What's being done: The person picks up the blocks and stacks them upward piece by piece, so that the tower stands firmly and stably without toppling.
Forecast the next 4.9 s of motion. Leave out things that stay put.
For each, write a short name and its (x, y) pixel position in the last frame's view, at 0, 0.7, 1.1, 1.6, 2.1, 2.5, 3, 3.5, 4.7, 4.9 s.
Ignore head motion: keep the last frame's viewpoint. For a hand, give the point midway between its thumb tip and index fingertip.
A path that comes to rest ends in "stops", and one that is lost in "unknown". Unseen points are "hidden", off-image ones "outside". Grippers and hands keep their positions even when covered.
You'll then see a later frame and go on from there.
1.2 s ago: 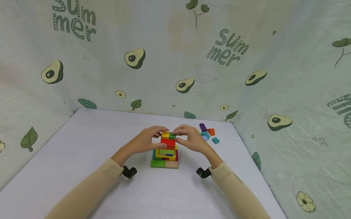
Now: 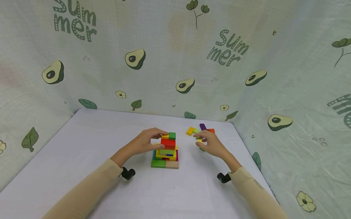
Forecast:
green square block: (202, 150) (203, 148) (201, 150) (185, 141) (175, 143) (174, 142) (169, 141) (167, 141) stops
right hand: (196, 141) (203, 150) (203, 151) (187, 144) (176, 146) (177, 147) (172, 146) (169, 145) (168, 145) (174, 141)

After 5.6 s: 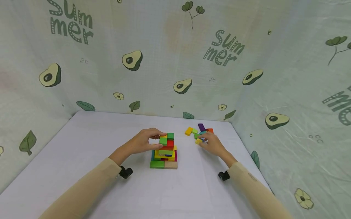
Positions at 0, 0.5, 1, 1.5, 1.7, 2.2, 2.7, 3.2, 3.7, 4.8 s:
pale yellow square block: (198, 141) (197, 142) (197, 143) (189, 139) (183, 140) (175, 141) (171, 141) stops
right hand: (200, 142) (199, 143) (199, 144) (190, 141) (184, 142) (176, 143) (172, 145) (171, 146) (170, 145) (203, 140)

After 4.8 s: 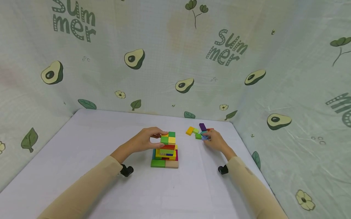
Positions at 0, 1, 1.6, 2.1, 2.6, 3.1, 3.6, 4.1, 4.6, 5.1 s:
light blue square block: (205, 137) (196, 133) (170, 133) (168, 134) stops
teal square block: (216, 140) (216, 140) (216, 140) (216, 140) (216, 140) (216, 140) (216, 140) (216, 140) (215, 140) (198, 133)
right hand: (205, 139) (197, 134) (171, 135) (170, 135) (168, 134) (168, 134) (195, 134) (216, 140) (217, 141) (199, 134)

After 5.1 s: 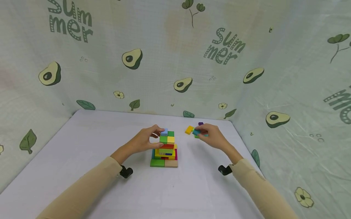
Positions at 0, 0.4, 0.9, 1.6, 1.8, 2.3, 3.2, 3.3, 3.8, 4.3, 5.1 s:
teal square block: (196, 133) (176, 131) (171, 133) stops
green square block: (197, 136) (197, 136) (197, 136) (197, 136) (197, 136) (197, 136) (197, 137) (197, 137) (194, 135) (178, 132) (167, 138)
right hand: (198, 134) (178, 133) (172, 135) (172, 135) (174, 134) (199, 134) (199, 140) (199, 139) (196, 136) (180, 135) (169, 142)

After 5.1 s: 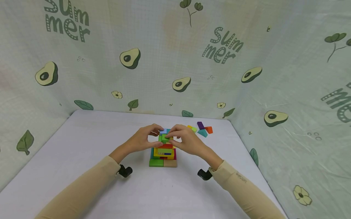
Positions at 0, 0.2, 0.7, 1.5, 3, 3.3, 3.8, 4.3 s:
lime green square block: (194, 129) (194, 129) (194, 129) hidden (193, 132) (193, 134) (185, 131) (173, 135)
right hand: (167, 142) (167, 142) (166, 141) (172, 136) (195, 134) (195, 135) (187, 133) (175, 138)

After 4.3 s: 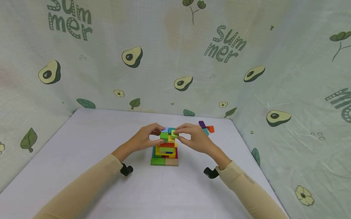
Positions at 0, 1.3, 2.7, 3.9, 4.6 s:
long golden yellow block: (190, 128) (190, 128) (190, 132) (184, 126) (171, 128)
right hand: (177, 137) (182, 133) (191, 134) (187, 128) (173, 130)

